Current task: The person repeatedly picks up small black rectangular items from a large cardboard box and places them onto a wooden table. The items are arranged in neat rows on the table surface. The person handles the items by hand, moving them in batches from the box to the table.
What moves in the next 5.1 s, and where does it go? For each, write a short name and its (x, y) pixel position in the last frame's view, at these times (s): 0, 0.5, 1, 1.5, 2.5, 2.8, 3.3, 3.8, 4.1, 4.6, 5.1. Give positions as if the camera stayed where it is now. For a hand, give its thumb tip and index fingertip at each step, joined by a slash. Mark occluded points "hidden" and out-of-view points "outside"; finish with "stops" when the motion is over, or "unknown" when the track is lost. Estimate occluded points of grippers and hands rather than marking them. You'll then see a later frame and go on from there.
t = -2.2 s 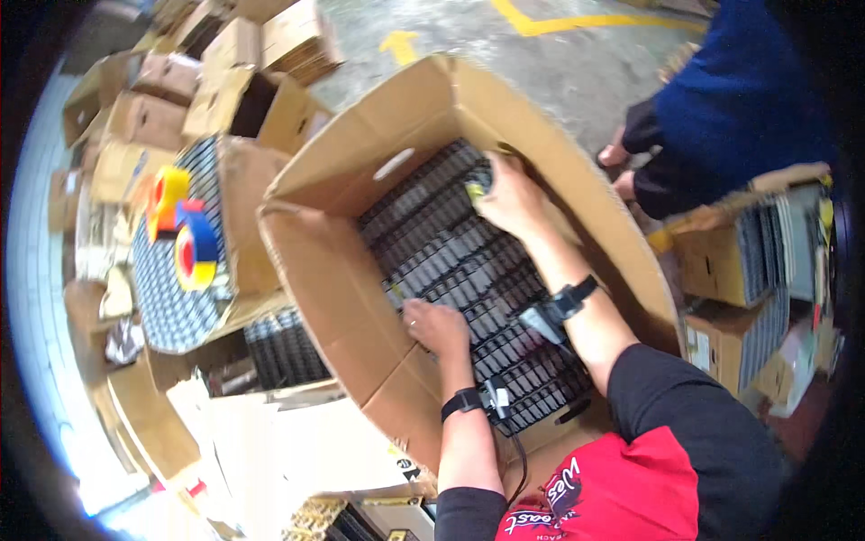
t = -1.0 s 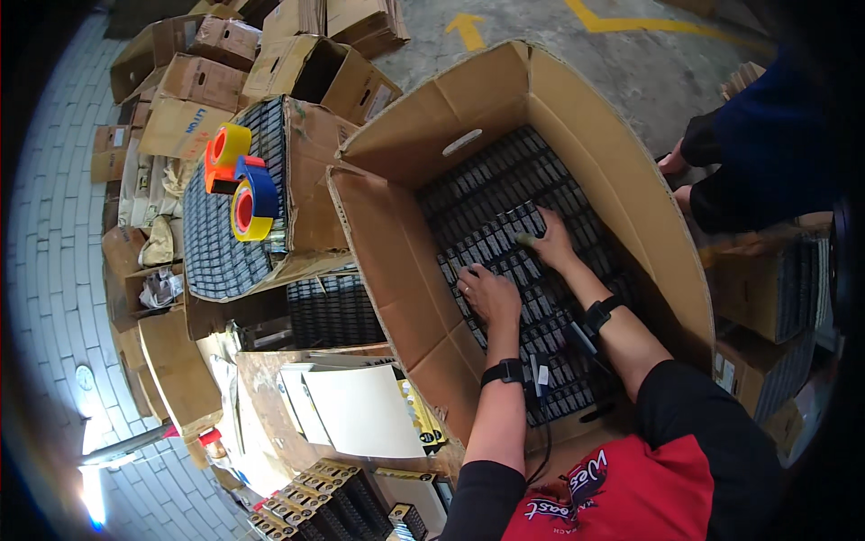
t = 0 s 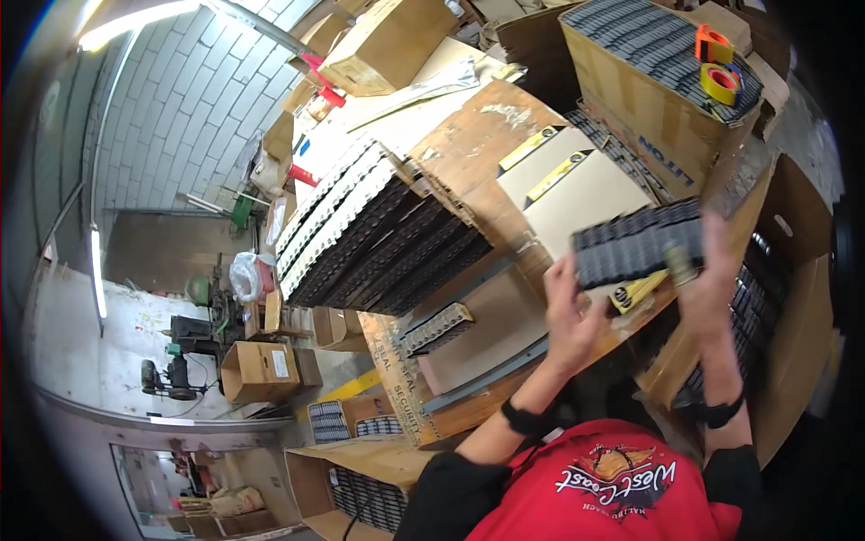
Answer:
row of small black packs: (638, 243) (494, 308) (490, 289) (482, 292) stops
row of small black packs: hidden hidden hidden hidden hidden hidden (725, 292) (738, 287) (812, 221) (466, 353) (444, 353)
left hand: (602, 297)/(573, 247) (474, 328)/(466, 322) (479, 323)/(454, 291) (538, 316)/(535, 290) (704, 303)/(700, 279) (714, 303)/(704, 278) (705, 298)/(702, 272) (726, 272)/(719, 257) (793, 212)/(786, 184) (439, 374)/(438, 368) (424, 368)/(408, 362)
right hand: (677, 246)/(705, 210) (519, 292)/(528, 284) (524, 284)/(535, 274) (621, 331)/(622, 306) (714, 243)/(721, 238) (710, 245)/(712, 247) (774, 283)/(776, 279) (754, 306)/(757, 310) (832, 246)/(835, 236) (499, 354)/(507, 340) (486, 335)/(499, 331)

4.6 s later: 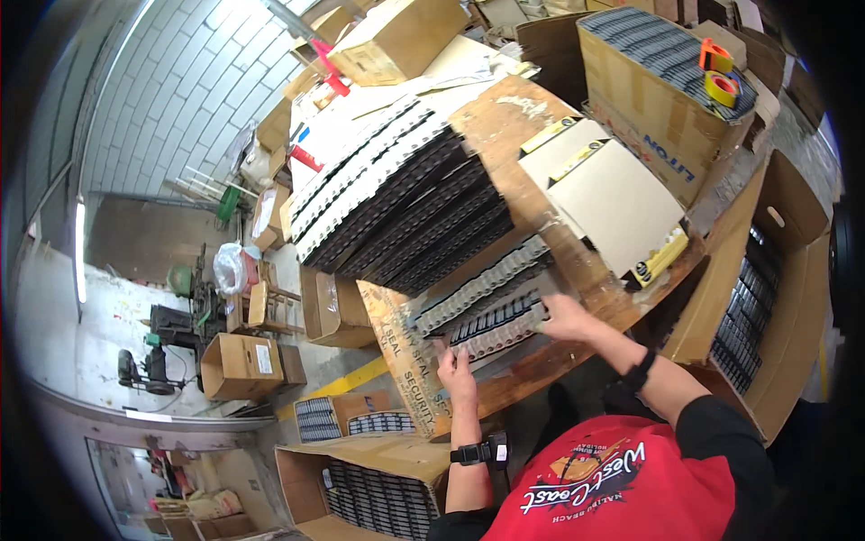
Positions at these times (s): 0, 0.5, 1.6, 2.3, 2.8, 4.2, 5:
row of small black packs: (497, 325) (469, 328) (454, 332) stops
row of small black packs: hidden hidden hidden (327, 478) (342, 468) (319, 428) (530, 292)
left hand: (463, 350)/(461, 344) (444, 347)/(427, 340) (517, 402)/(515, 387) (340, 515)/(341, 509) (351, 482)/(356, 482) (311, 462)/(303, 460) (501, 310)/(495, 321)
right hand: (533, 324)/(537, 311) (512, 310)/(524, 308) (587, 273)/(600, 277) (343, 451)/(350, 443) (345, 451)/(341, 443) (336, 410)/(329, 379) (564, 273)/(571, 264)

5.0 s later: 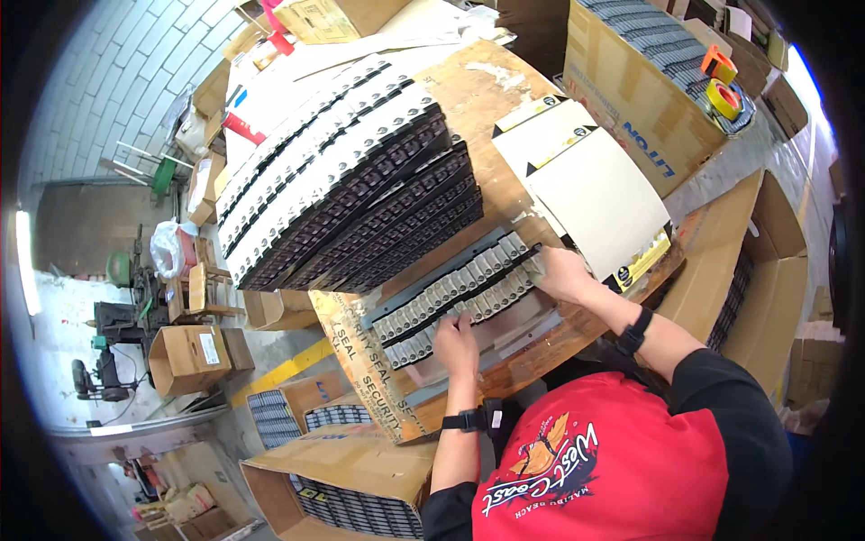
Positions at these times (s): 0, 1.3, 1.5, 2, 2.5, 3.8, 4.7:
row of small black packs: (500, 293) (336, 478) stops
small black pack with yellow label: hidden (470, 313) (355, 417) (296, 481) hidden hidden hidden
left hand: (467, 313)/(461, 324) (446, 398)/(440, 381) (341, 501)/(336, 488) (334, 517)/(331, 518) (319, 498)/(319, 501) (376, 513)/(384, 516) (375, 512)/(382, 517)
right hand: (540, 275)/(546, 264) (467, 299)/(457, 295) (351, 417)/(342, 408) (294, 480)/(291, 471) (316, 488)/(316, 479) (328, 503)/(311, 486) (322, 501)/(310, 487)

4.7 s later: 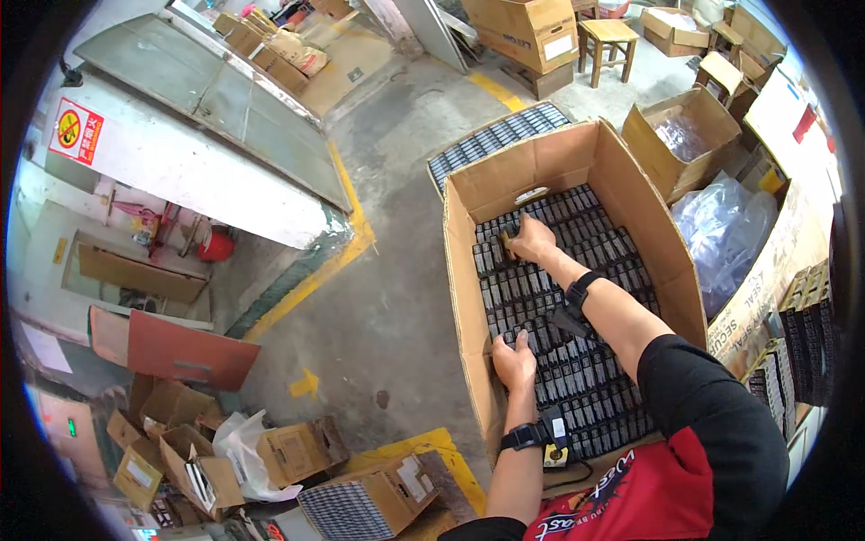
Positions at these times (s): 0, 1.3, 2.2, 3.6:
row of small black packs: (511, 288) (781, 384) (748, 402) (764, 470)
left hand: (522, 331)/(503, 336) (758, 360)/(751, 344) (752, 367)/(742, 335) (688, 539)/(707, 531)
right hand: (509, 242)/(520, 219) (771, 411)/(795, 391) (748, 414)/(737, 427) outside

